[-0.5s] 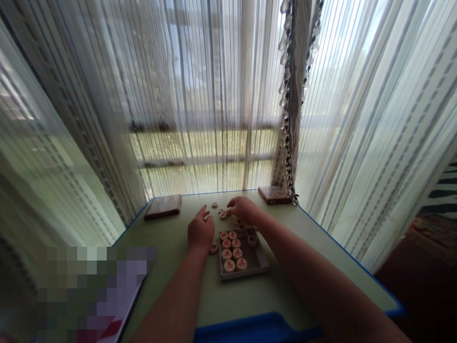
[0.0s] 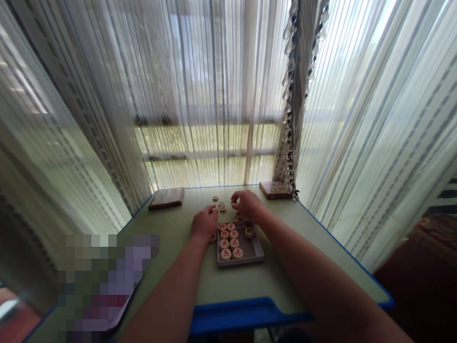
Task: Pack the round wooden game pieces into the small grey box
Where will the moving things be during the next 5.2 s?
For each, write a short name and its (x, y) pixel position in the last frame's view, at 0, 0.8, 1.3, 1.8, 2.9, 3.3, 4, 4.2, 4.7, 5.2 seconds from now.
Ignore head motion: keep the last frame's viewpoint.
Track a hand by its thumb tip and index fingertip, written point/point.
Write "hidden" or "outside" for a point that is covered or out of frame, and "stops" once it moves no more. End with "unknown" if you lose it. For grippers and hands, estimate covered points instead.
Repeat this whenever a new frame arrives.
round wooden game piece: hidden hidden hidden hidden hidden hidden (257, 206) (257, 203) (239, 205) (237, 205)
left hand: (216, 209)/(216, 206) (214, 201)/(219, 210) (219, 201)/(223, 205) (217, 200)/(223, 205) (216, 199)/(222, 207) (217, 200)/(222, 208) (219, 201)/(224, 211) (220, 201)/(223, 211) (238, 206)/(239, 206) (236, 204)/(236, 206)
right hand: (234, 204)/(232, 201) (238, 202)/(235, 198) (239, 201)/(236, 199) (242, 208)/(237, 202) (250, 212)/(250, 210) (252, 209)/(250, 206) (258, 211)/(254, 206) (258, 208)/(253, 201) (242, 211)/(240, 198) (238, 213)/(237, 202)

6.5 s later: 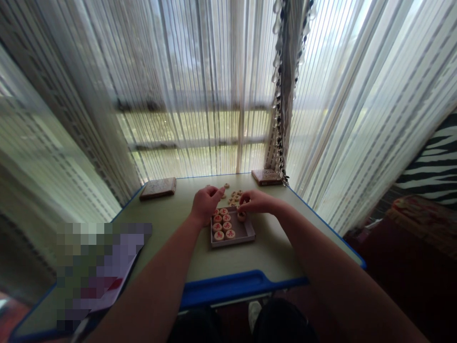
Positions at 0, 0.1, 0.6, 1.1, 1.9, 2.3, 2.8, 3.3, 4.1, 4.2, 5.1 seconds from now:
round wooden game piece: (224, 192) (223, 193) (232, 202) (234, 209) hidden hidden hidden hidden hidden hidden hidden
left hand: (225, 189)/(223, 197) (224, 188)/(223, 197) (233, 199)/(232, 204) (237, 210)/(238, 212) (238, 209)/(237, 214) (241, 217)/(237, 216) (241, 221)/(238, 219) (240, 220)/(238, 218) (233, 200)/(231, 205) unknown
right hand: (240, 211)/(240, 208) (240, 211)/(240, 207) (244, 205)/(241, 205) (245, 203)/(244, 205) (245, 208)/(241, 207) (246, 202)/(242, 202) (248, 188)/(246, 190) (248, 187)/(246, 189) (247, 191)/(246, 192) (247, 195)/(245, 194) (245, 204)/(243, 204)

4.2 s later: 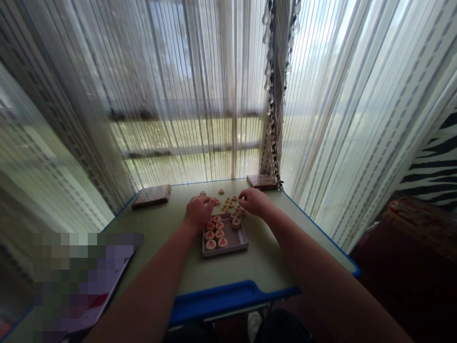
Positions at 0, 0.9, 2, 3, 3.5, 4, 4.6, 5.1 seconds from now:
small grey box: (224, 235) (224, 235) (224, 235) (224, 235) (224, 238) (224, 233) (222, 227) (221, 223)
round wooden game piece: hidden (236, 209) (227, 201) (226, 201) (221, 206) (217, 205) (222, 210) (225, 214)
right hand: (240, 201)/(239, 200) (239, 210)/(237, 210) (229, 205)/(230, 202) (228, 203)/(231, 200) (228, 220)/(223, 200) (243, 242)/(229, 204) (243, 240)/(229, 201) (239, 237)/(228, 200)

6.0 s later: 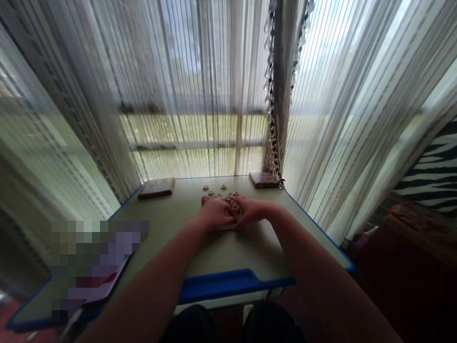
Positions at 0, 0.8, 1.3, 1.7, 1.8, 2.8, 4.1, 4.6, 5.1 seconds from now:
left hand: (236, 219)/(232, 217) (236, 218)/(237, 217) (230, 206)/(229, 208) (217, 197)/(215, 193) (218, 198)/(215, 193) (217, 194)/(216, 194) stops
right hand: (240, 230)/(231, 196) (240, 230)/(230, 197) (241, 229)/(230, 196) (239, 226)/(231, 194) (238, 224)/(230, 193) (235, 192)/(232, 193) (242, 183)/(237, 191) (249, 194)/(242, 184) (245, 193)/(242, 191)

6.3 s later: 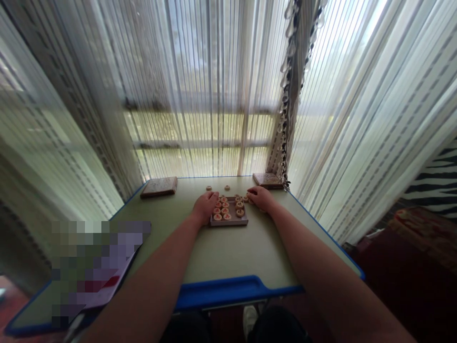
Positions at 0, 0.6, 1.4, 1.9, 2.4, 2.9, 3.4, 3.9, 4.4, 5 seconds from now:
round wooden game piece: hidden hidden (204, 219) (204, 219) hidden hidden hidden (213, 205) (214, 204) hidden
left hand: (218, 192)/(220, 198) (214, 191)/(218, 195) (197, 193)/(201, 191) (201, 200)/(206, 195) (203, 201)/(205, 199) (213, 219)/(207, 215) (209, 212)/(208, 209) (214, 202)/(209, 209) (216, 204)/(210, 211) (214, 203)/(208, 207)

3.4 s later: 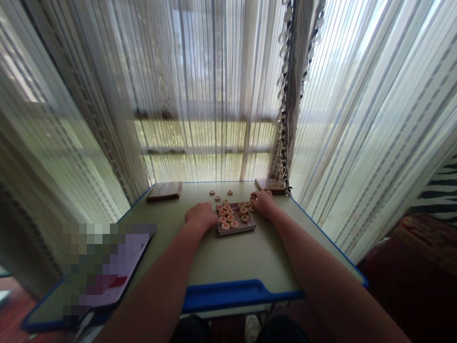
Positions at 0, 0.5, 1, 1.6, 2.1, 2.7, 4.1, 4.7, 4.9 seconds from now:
small grey box: (236, 219) (236, 219) (235, 219) (231, 219) (226, 217) stops
left hand: (213, 217)/(212, 213) (217, 206)/(212, 214) (219, 209)/(213, 215) (218, 208)/(211, 211) stops
right hand: (250, 199)/(251, 196) (251, 194)/(247, 193) (250, 192)/(248, 195) (246, 199)/(247, 196) (246, 203)/(243, 199) (244, 214)/(241, 206) (235, 219)/(235, 216) (231, 220)/(228, 202) (233, 220)/(229, 203)

